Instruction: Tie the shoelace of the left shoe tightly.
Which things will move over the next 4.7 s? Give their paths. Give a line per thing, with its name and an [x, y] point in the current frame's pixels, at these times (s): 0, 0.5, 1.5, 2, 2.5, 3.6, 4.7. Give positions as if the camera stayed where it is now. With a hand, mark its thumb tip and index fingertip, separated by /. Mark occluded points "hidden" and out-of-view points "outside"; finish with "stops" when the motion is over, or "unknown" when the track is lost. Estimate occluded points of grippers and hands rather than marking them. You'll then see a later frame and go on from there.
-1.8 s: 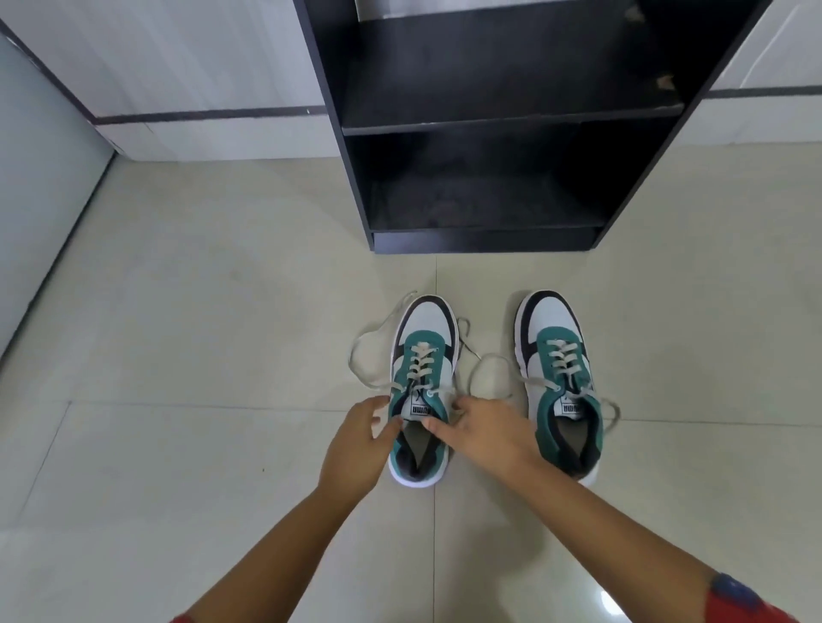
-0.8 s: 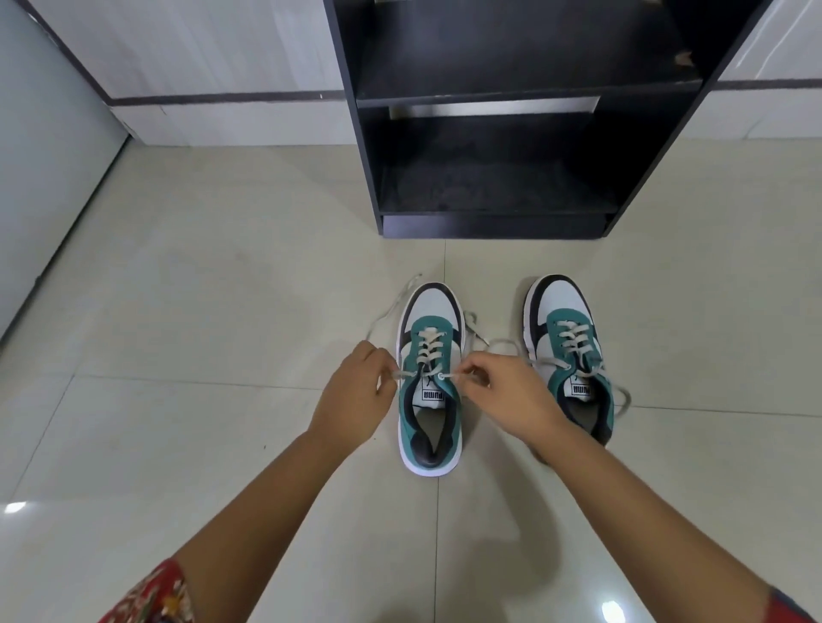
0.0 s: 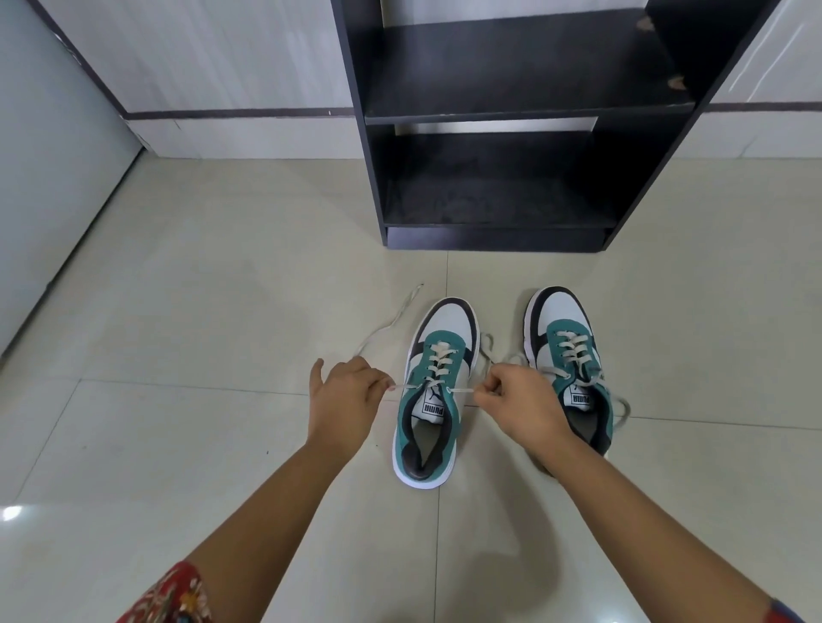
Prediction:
left hand: [379, 372]/[390, 383] [398, 382]/[405, 385] [420, 371]/[434, 374] [405, 263]/[429, 283] [418, 361]/[406, 372] [419, 348]/[411, 390] [381, 379]/[391, 357]
right hand: [478, 389]/[485, 400] [458, 391]/[457, 413] [459, 367]/[448, 369] [459, 276]/[432, 279] [476, 371]/[473, 390] [433, 397]/[422, 361] [496, 389]/[493, 374]

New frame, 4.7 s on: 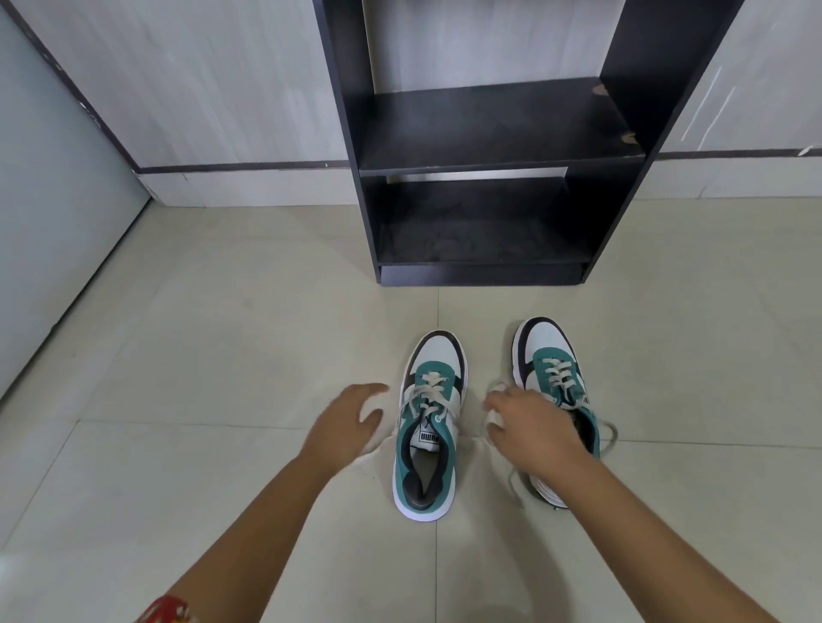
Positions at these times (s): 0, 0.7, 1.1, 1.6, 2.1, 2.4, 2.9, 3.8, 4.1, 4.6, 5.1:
left hand: [377, 414]/[386, 393] [408, 416]/[407, 414] [382, 426]/[389, 424] [402, 413]/[405, 418] [390, 420]/[393, 432] [391, 383]/[407, 406] [410, 382]/[434, 384] [432, 394]/[426, 399] [419, 413]/[429, 408] [421, 412]/[404, 403] [395, 404]/[392, 407]
right hand: [487, 420]/[484, 406] [446, 423]/[446, 412] [483, 435]/[484, 422] [452, 418]/[456, 420] [465, 432]/[465, 437] [455, 389]/[446, 408] [446, 390]/[429, 379] [447, 387]/[441, 393] [435, 401]/[422, 410] [449, 402]/[450, 417] [475, 409]/[484, 431]

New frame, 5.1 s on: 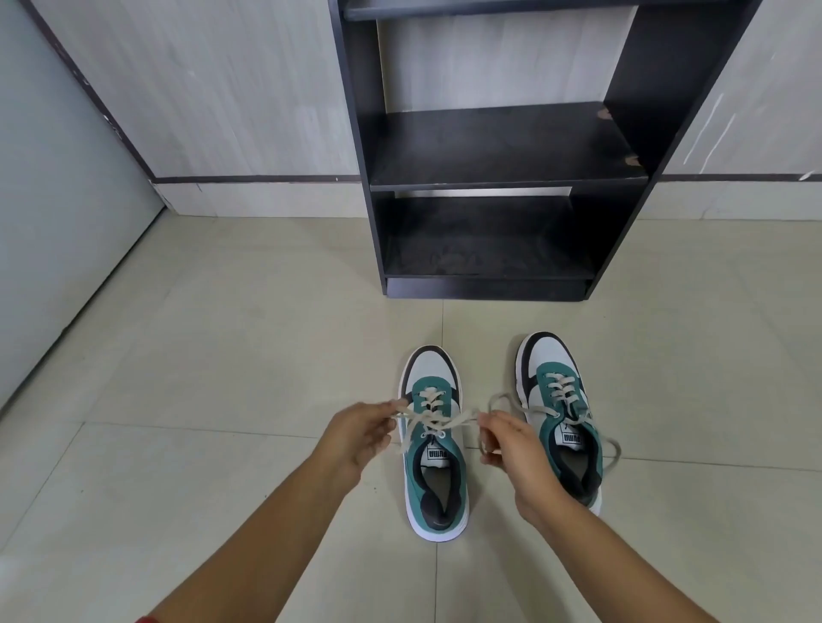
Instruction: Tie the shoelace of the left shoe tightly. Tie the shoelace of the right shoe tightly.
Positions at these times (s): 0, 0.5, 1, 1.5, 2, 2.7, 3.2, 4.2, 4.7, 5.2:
teal, white and black sneaker (left foot): [434, 442] [434, 442] [434, 443] [420, 429] [418, 426] [412, 421] stops
teal, white and black sneaker (right foot): [561, 426] [561, 426] [561, 426] [561, 426] [561, 426] [542, 456] stops
left hand: [399, 408]/[396, 411] [367, 426]/[371, 425] [377, 420]/[378, 425] [403, 427]/[397, 395] [419, 424]/[414, 381] [509, 447]/[516, 427] [503, 433]/[506, 416] [482, 421]/[482, 431] [515, 436]/[518, 435] [508, 430]/[494, 447]
right hand: [478, 415]/[486, 438] [501, 422]/[507, 427] [491, 419]/[485, 433] [478, 458]/[470, 458] [574, 445]/[583, 419] [566, 456]/[577, 471] [542, 486]/[566, 447] [598, 451]/[595, 477] [563, 449]/[565, 449] [562, 450]/[577, 464]

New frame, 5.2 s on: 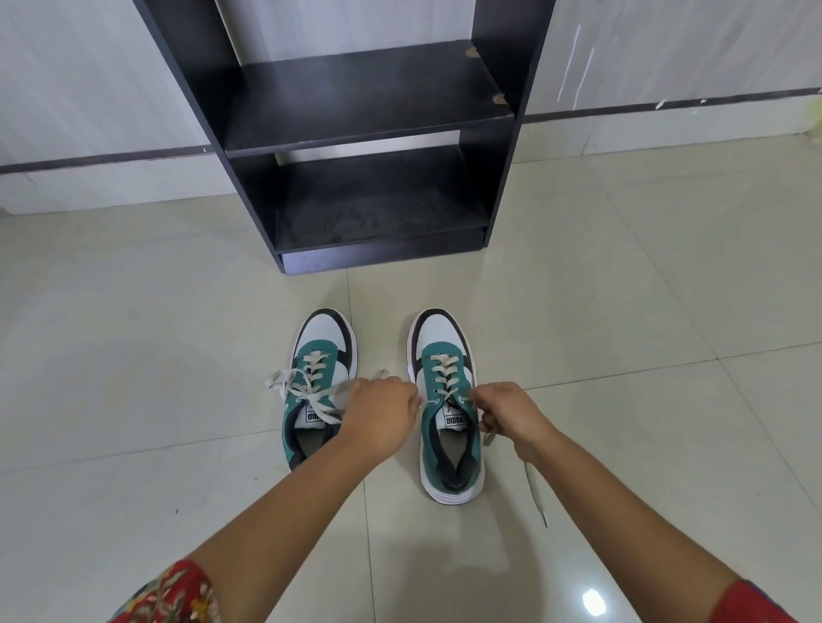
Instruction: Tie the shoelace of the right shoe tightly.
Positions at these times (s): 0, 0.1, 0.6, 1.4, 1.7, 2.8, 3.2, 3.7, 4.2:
left hand: [414, 388]/[406, 407] [408, 393]/[403, 410] [414, 403]/[408, 397] [432, 379]/[439, 389] [406, 341]/[426, 359] [434, 365]/[441, 371] [431, 355]/[434, 349] [436, 377]/[424, 401] [421, 358]/[397, 389]
right hand: [468, 396]/[479, 406] [476, 402]/[491, 411] [494, 384]/[500, 396] [463, 391]/[462, 403] [461, 357]/[456, 361] [460, 375]/[447, 370] [450, 397]/[453, 383] [441, 401]/[434, 370] [503, 338]/[511, 368]

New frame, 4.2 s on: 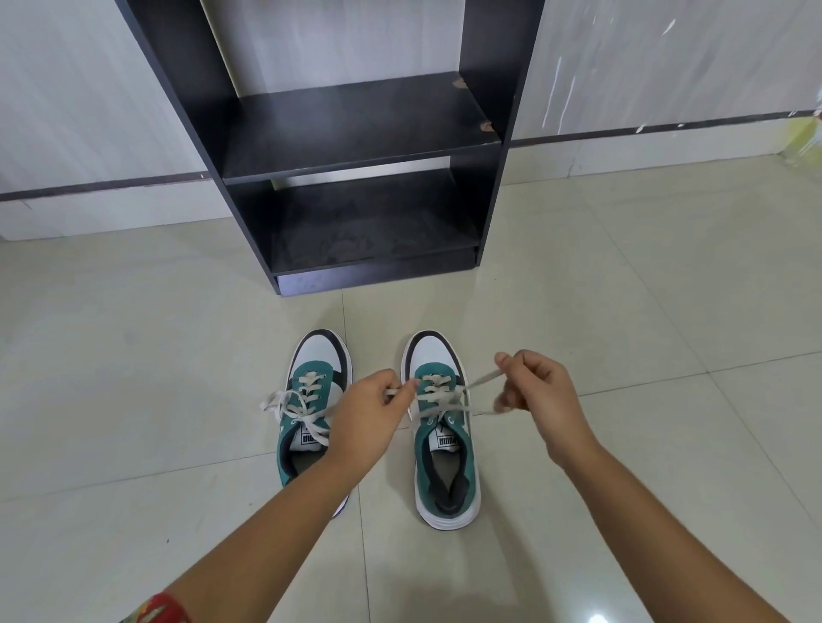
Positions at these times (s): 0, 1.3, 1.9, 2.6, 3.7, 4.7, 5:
left hand: [415, 378]/[392, 409] [422, 427]/[422, 419] [423, 417]/[417, 421] [407, 424]/[404, 433] [440, 403]/[446, 402] [445, 411]/[426, 407] [442, 408]/[421, 407]
right hand: [495, 356]/[504, 386] [471, 434]/[473, 424] [466, 426]/[478, 431] [472, 429]/[485, 440] [439, 406]/[439, 397] [460, 384]/[466, 425] [444, 419]/[458, 436]

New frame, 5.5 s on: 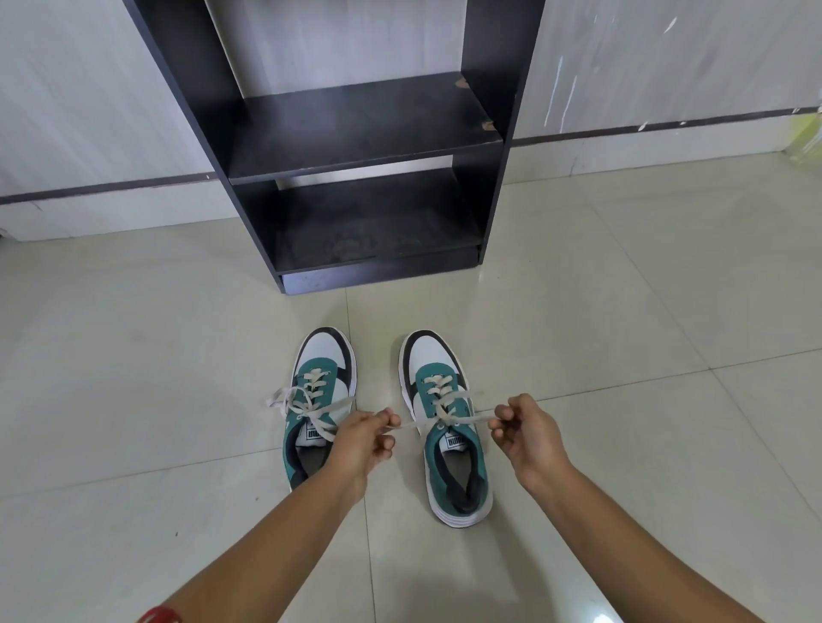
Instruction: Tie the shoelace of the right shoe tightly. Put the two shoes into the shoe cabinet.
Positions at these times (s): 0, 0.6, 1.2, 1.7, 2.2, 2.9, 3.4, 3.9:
teal, white and black sneaker (left foot): [317, 419] [317, 419] [317, 419] [323, 428] [318, 348] outside outside outside
teal, white and black sneaker (right foot): [446, 428] [446, 427] [440, 429] [442, 429] [427, 337] outside outside outside
left hand: [391, 413]/[393, 416] [376, 415]/[367, 425] [341, 459]/[323, 432] [340, 502]/[319, 505] [323, 429]/[288, 435] outside outside outside
right hand: [507, 405]/[510, 408] [518, 422]/[525, 424] [446, 502]/[459, 445] [458, 508]/[460, 478] [464, 426]/[475, 413] outside outside outside

